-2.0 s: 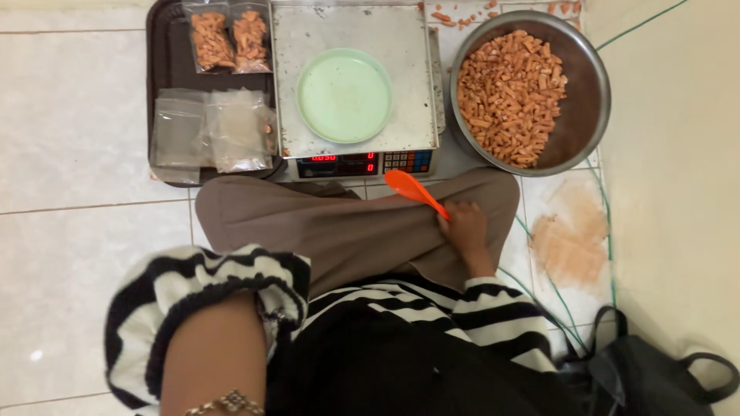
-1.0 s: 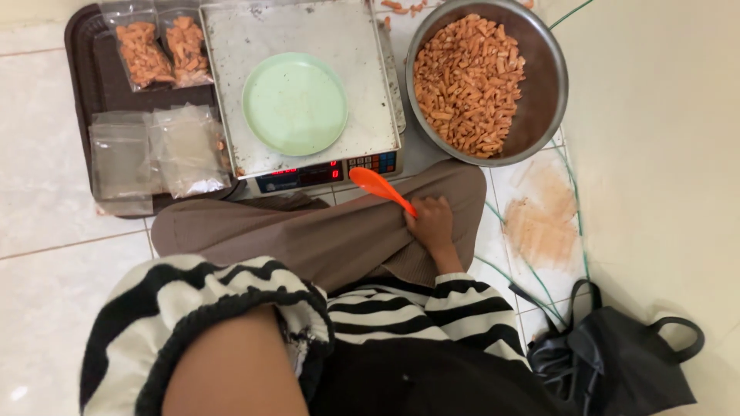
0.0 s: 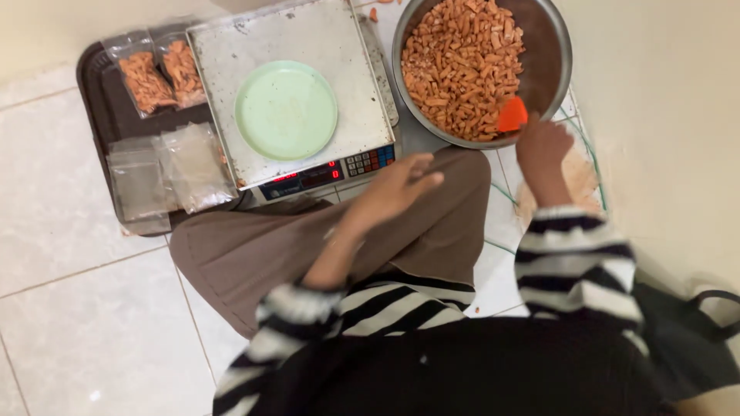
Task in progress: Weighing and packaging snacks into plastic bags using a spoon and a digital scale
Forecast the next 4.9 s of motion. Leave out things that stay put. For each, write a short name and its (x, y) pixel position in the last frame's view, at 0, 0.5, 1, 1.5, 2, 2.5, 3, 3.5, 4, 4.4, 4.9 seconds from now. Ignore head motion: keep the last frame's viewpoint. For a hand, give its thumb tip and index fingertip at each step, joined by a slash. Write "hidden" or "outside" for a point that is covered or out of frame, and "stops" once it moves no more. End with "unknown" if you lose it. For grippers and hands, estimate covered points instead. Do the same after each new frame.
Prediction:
orange plastic spoon: (513, 116) (479, 149) (453, 115) (481, 124) (504, 96) (453, 117) (535, 84) (497, 105) (496, 83) (525, 67) (482, 72)
left hand: (439, 176)/(431, 160) (446, 146)/(421, 137) (445, 147)/(420, 136) (444, 145)/(417, 137) (442, 149)/(416, 140) (439, 147)/(417, 139) (440, 149)/(418, 142) (440, 151)/(418, 142) (444, 150)/(421, 143) (444, 149)/(418, 140) (447, 146)/(426, 139)
right hand: (528, 126)/(535, 128) (497, 152)/(501, 150) (472, 125)/(476, 129) (495, 130)/(499, 132) (523, 111)/(535, 117) (451, 123)/(454, 131) (549, 96)/(556, 103) (517, 112)/(521, 111) (504, 93)/(512, 100) (558, 74)/(566, 77) (495, 71)/(496, 73)

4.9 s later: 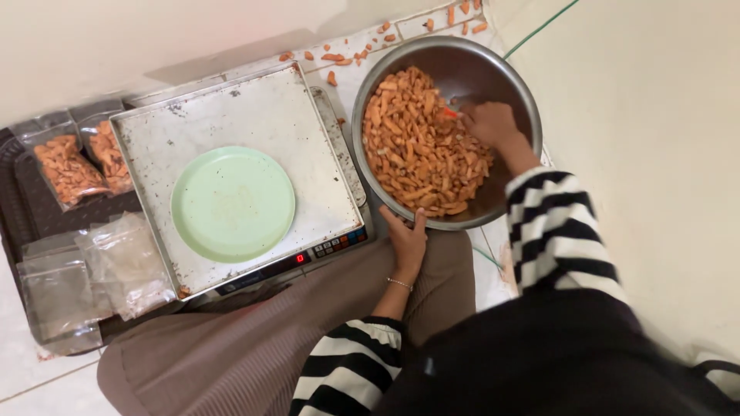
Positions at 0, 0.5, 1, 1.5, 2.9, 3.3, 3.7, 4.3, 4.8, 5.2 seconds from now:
orange plastic spoon: (450, 114) (474, 83) (450, 106) (467, 101) (439, 121) (511, 98) (439, 100) (452, 145) (512, 181) (465, 176)
right hand: (463, 114)/(464, 113) (497, 81)/(510, 83) (472, 103)/(467, 99) (481, 106)/(503, 101) (452, 120)/(449, 117) (541, 81)/(545, 82) (451, 98)/(450, 100) (486, 141)/(486, 123) (558, 173)/(565, 168) (480, 174)/(477, 166)

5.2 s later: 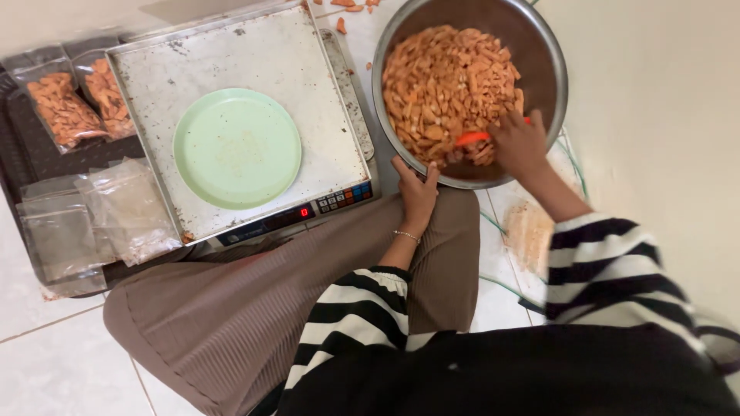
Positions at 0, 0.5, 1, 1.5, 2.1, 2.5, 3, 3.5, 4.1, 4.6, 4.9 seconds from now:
orange plastic spoon: (475, 138) (539, 104) (501, 78) (508, 63) (480, 91) (513, 77) (457, 77) (487, 115) (448, 148) (433, 140) (441, 111)
left hand: (428, 165)/(403, 155) (428, 167)/(402, 156) (431, 166)/(406, 155) (435, 160)/(412, 148) (428, 166)/(403, 155) (434, 162)/(408, 150) (435, 162)/(411, 154) (423, 167)/(405, 155) (424, 168)/(400, 151) (420, 177)/(384, 153) (426, 215)/(427, 184)
right hand: (491, 136)/(489, 127) (559, 100)/(575, 101) (517, 84)/(525, 84) (523, 67)/(535, 75) (523, 94)/(525, 78) (516, 91)/(539, 89) (469, 79)/(475, 82) (528, 123)/(525, 106) (477, 151)/(472, 140) (466, 148)/(475, 143) (473, 139)/(493, 129)

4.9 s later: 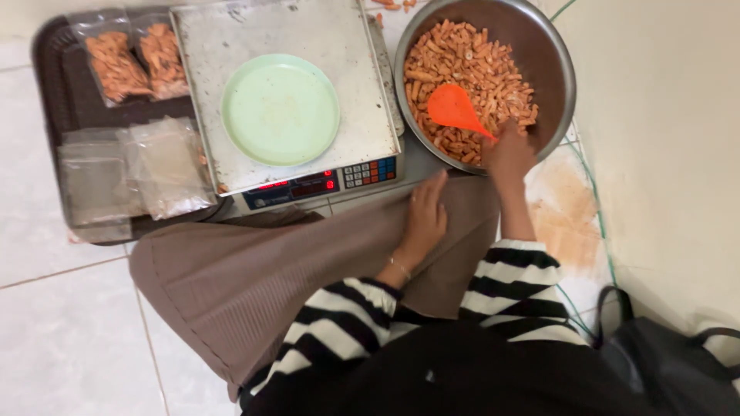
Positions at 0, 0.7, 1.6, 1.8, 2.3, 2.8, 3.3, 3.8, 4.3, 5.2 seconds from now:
orange plastic spoon: (457, 111) (443, 73) (430, 74) (419, 72) (332, 92) (458, 75) (448, 85) (445, 82) (435, 62) (381, 59)
light green plate: (280, 110) (276, 114) (291, 87) stops
long orange snack stick: hidden hidden (416, 68) (403, 66) (328, 98) (306, 106) stops
left hand: (440, 204)/(445, 172) (281, 185)/(223, 154) (347, 279)/(359, 260) (339, 264)/(361, 251) (344, 266)/(364, 252) (340, 264)/(360, 251) (339, 261)/(360, 248) stops
right hand: (485, 138)/(505, 131) (456, 111)/(469, 96) (450, 112)/(449, 104) (446, 113)/(442, 102) (369, 128)/(363, 108) (458, 119)/(466, 101) (456, 129)/(461, 112) (448, 128)/(456, 110) (440, 100)/(444, 92) (412, 101)/(406, 89)

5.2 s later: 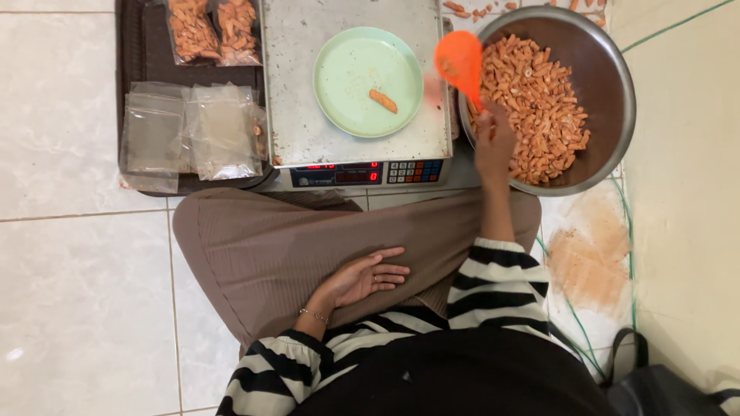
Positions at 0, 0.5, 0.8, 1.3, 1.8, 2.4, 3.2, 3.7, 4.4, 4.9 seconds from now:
orange plastic spoon: (462, 67) (488, 62) (514, 82) (509, 91) (507, 90) (510, 81) (473, 70) (522, 91) (512, 88) (519, 80)
right hand: (486, 112)/(480, 99) (493, 110)/(502, 90) (513, 121)/(523, 112) (515, 125)/(518, 122) (514, 127)/(515, 125) (521, 126)/(519, 117) (481, 117)/(489, 100) (515, 131)/(523, 124) (508, 125)/(512, 121) (523, 121)/(521, 114)

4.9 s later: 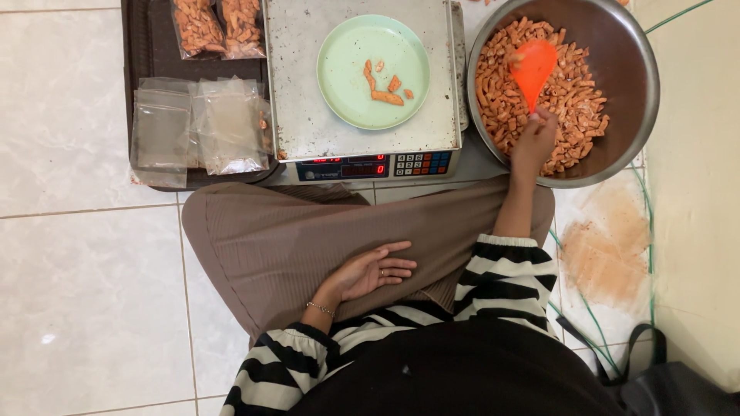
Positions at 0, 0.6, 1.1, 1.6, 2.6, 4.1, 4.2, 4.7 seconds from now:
orange plastic spoon: (533, 72) (431, 76) (530, 58) (511, 90) (505, 95) (431, 88) (431, 88) (475, 81)
right hand: (537, 115)/(535, 108) (465, 121)/(463, 107) (515, 115)/(532, 102) (518, 132)/(522, 127) (515, 129)/(514, 132) (445, 135)/(452, 119) (446, 135)/(452, 119) (471, 128)/(484, 111)

